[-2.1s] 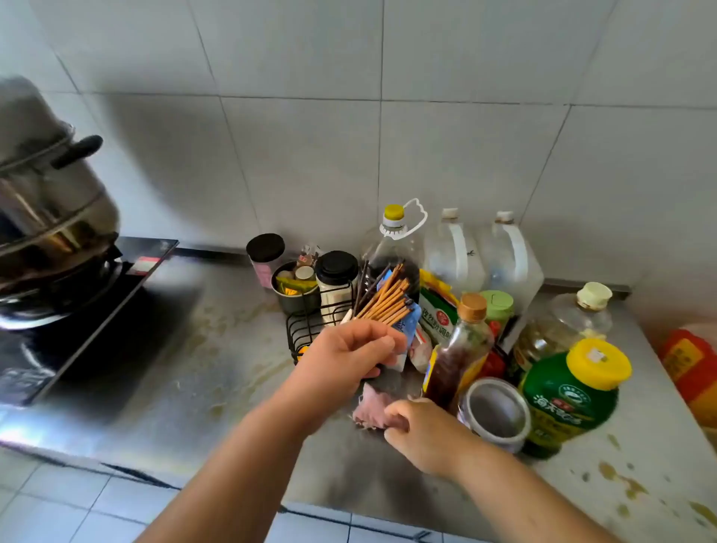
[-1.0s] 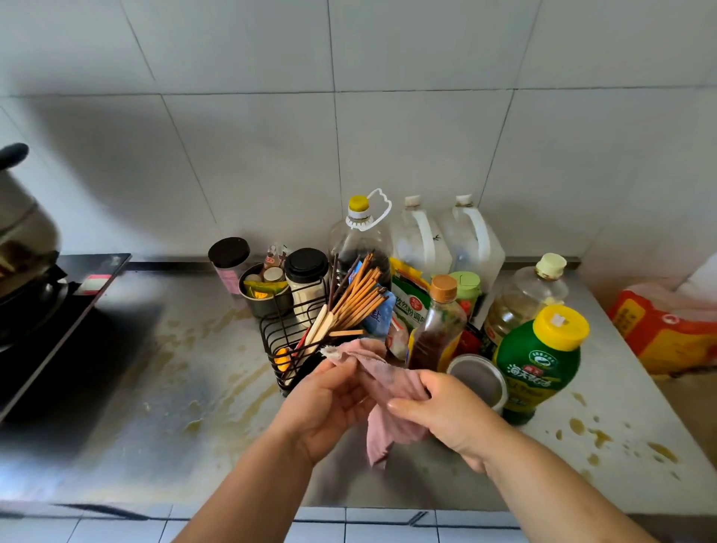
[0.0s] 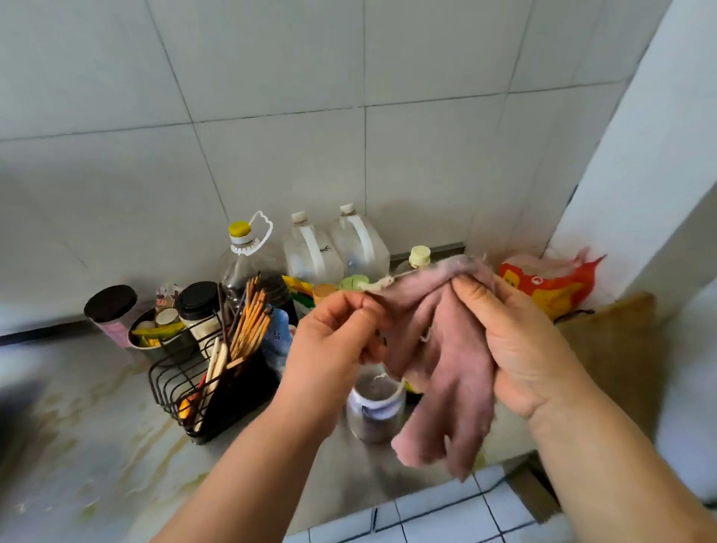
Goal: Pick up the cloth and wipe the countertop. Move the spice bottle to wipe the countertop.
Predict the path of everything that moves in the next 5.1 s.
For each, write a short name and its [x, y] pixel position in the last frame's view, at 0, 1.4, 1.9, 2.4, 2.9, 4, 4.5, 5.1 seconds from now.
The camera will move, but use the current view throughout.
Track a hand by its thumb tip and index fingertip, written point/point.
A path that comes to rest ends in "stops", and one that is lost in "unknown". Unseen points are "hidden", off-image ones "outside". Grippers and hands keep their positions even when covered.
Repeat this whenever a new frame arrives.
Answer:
pink cloth: [443, 358] [514, 335] [441, 284] [427, 267] [407, 259] [437, 270] [437, 272] [486, 266]
clear bottle with cream cap: [417, 264] [417, 264] [417, 264] [433, 275] [428, 265] [433, 273] stops
left hand: [379, 309]/[384, 318] [515, 267]/[520, 266] [455, 226]/[442, 208] [439, 242]/[436, 233] [436, 233]/[433, 222] [441, 241]/[438, 233] stops
right hand: [457, 280]/[440, 268] [480, 378]/[484, 348] [418, 327]/[409, 292] [410, 315]/[399, 287] [392, 292]/[380, 281] [407, 292]/[398, 274] [413, 299]/[406, 278] [478, 289]/[484, 285]

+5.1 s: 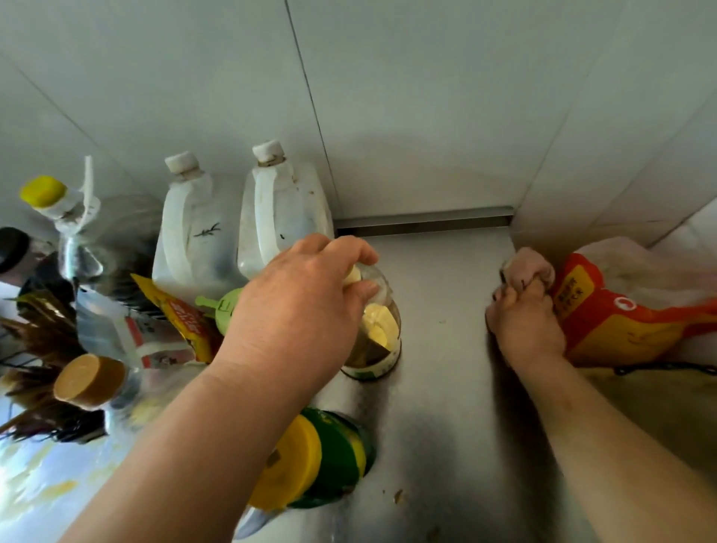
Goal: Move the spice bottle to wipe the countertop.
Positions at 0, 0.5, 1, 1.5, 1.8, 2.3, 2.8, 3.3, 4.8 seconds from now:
pink cloth: [524, 272] [443, 253] [462, 252] [489, 369] [489, 369] [489, 369] [489, 369] [489, 369] [476, 430]
clear bottle with cream cap: [372, 325] [405, 308] [380, 308] [440, 244] [484, 218] [444, 234] [378, 299] [379, 297] [299, 357]
left hand: [375, 271]/[380, 248] [405, 257]/[408, 229] [375, 267]/[379, 232] [427, 198]/[436, 154] [482, 198]/[484, 119] [439, 239]/[373, 160] [376, 248]/[371, 226] [380, 243]/[372, 217] [327, 305]/[299, 243]
right hand: [506, 297]/[522, 286] [413, 293]/[415, 255] [442, 285]/[458, 247] [434, 337]/[478, 278] [438, 263]/[509, 211] [417, 272]/[463, 219] [470, 265]/[467, 232] [469, 264]/[469, 243] [415, 430]/[397, 391]

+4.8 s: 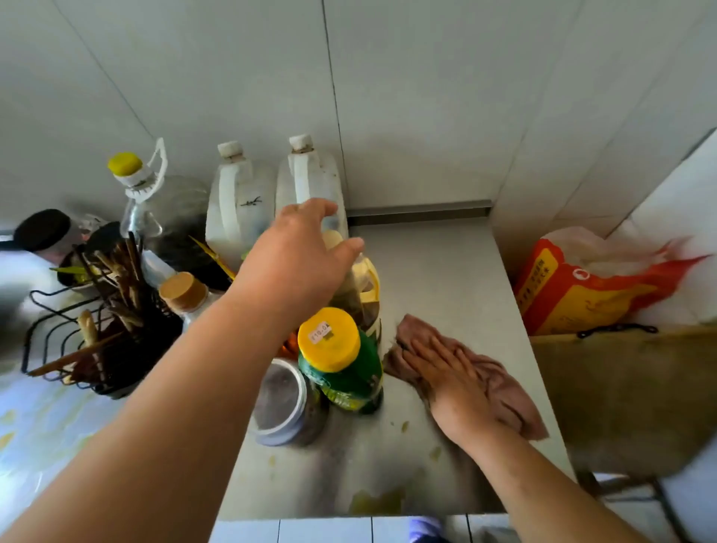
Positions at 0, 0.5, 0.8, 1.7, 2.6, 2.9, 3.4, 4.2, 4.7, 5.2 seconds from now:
pink cloth: [465, 375] [465, 411] [407, 453] [390, 466] [411, 414] stops
white jug with black mark: [241, 204] [241, 204] [241, 204] [241, 204] [241, 204] [241, 204] [242, 191] [350, 189] [433, 201] [435, 208]
white jug with dark liquid: [310, 185] [310, 185] [310, 185] [310, 185] [310, 185] [310, 185] [311, 199] [447, 207] [491, 206] [495, 194]
left hand: [363, 233]/[339, 194] [259, 275]/[250, 230] [242, 321]/[240, 274] [235, 342]/[241, 294] [278, 217]/[264, 183] [252, 183]/[235, 159] [252, 190]/[227, 177] [354, 133]/[348, 137] [457, 143]/[450, 150] [442, 153]/[424, 144]
right hand: [416, 371]/[400, 341] [433, 411]/[449, 377] [369, 463]/[390, 425] [339, 476]/[359, 438] [391, 251]/[393, 250] [355, 191]/[349, 227] [294, 191]/[310, 197] [463, 164]/[472, 182] [506, 159]/[514, 180] [525, 138]/[528, 158]

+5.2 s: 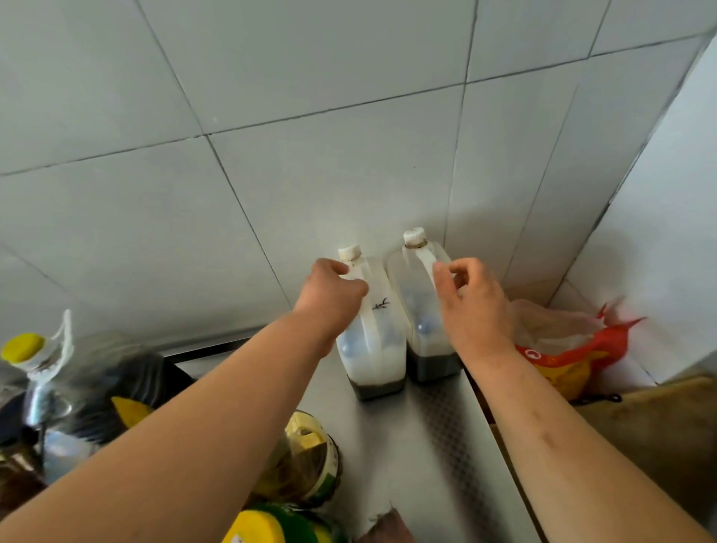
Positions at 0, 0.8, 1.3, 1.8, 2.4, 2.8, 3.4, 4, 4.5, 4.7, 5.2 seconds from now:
pink cloth: [387, 530] [387, 530] [387, 530] [387, 530] outside [377, 512] [329, 384] [313, 378] [332, 387] [314, 413] [390, 477]
clear bottle with cream cap: [299, 461] [299, 461] [253, 457] [184, 478] [170, 494] [170, 494] [213, 453] [212, 440] [224, 437] [233, 435] [285, 361]
white jug with dark liquid: [423, 308] [444, 302] stops
left hand: [362, 282]/[347, 270] [369, 297]/[343, 301] [213, 380]/[209, 355] outside outside outside/[131, 485] [206, 417]/[185, 358] [194, 407]/[192, 363] [200, 404]/[199, 364] [210, 403]/[207, 365] [258, 322]/[255, 301]
right hand: [436, 261]/[445, 272] [433, 375]/[443, 367] [282, 500]/[296, 419] [245, 503]/[244, 416] outside [332, 431]/[334, 403] [304, 426]/[304, 375] [292, 377]/[288, 342] [306, 396]/[315, 350] [289, 426]/[275, 382] [404, 478]/[373, 452]

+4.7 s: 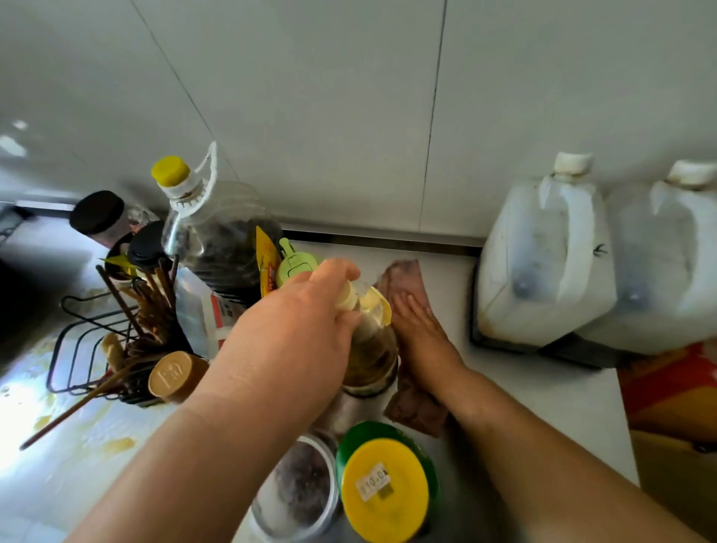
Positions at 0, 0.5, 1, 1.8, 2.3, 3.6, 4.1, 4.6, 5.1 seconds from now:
pink cloth: [411, 336] [481, 430] [491, 439] [479, 508] outside outside outside outside outside
clear bottle with cream cap: [366, 339] [437, 278] [468, 244] [449, 238] stops
green bottle with yellow cap: [387, 481] [387, 481] [387, 481] [387, 481] [401, 435] [465, 314] stops
clear round spice jar: [296, 489] [296, 489] [296, 489] [296, 489] [296, 489] [293, 483] [466, 441] [604, 414] [604, 400]
left hand: [360, 298]/[362, 252] [434, 219]/[436, 191] [484, 194]/[474, 138] [396, 310]/[398, 252] [268, 419]/[292, 367] [203, 414]/[222, 358] [301, 441]/[317, 392] [399, 449]/[409, 436] [322, 421]/[337, 383]
right hand: [387, 340]/[385, 292] [498, 439]/[475, 402] [505, 439]/[483, 405] [469, 480]/[465, 441] [378, 456]/[431, 408] [267, 536]/[292, 413] [445, 465]/[526, 373] [581, 415]/[711, 387] [454, 483]/[482, 434]

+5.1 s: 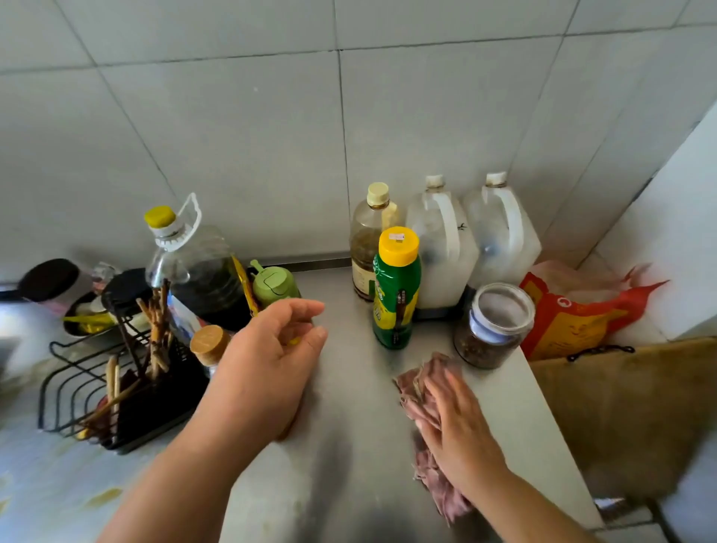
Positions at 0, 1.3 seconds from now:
pink cloth: [435, 431] [314, 379]
left hand: [323, 327]/[327, 304] [259, 270]/[256, 269]
right hand: [418, 414]/[427, 372] [263, 317]/[271, 270]

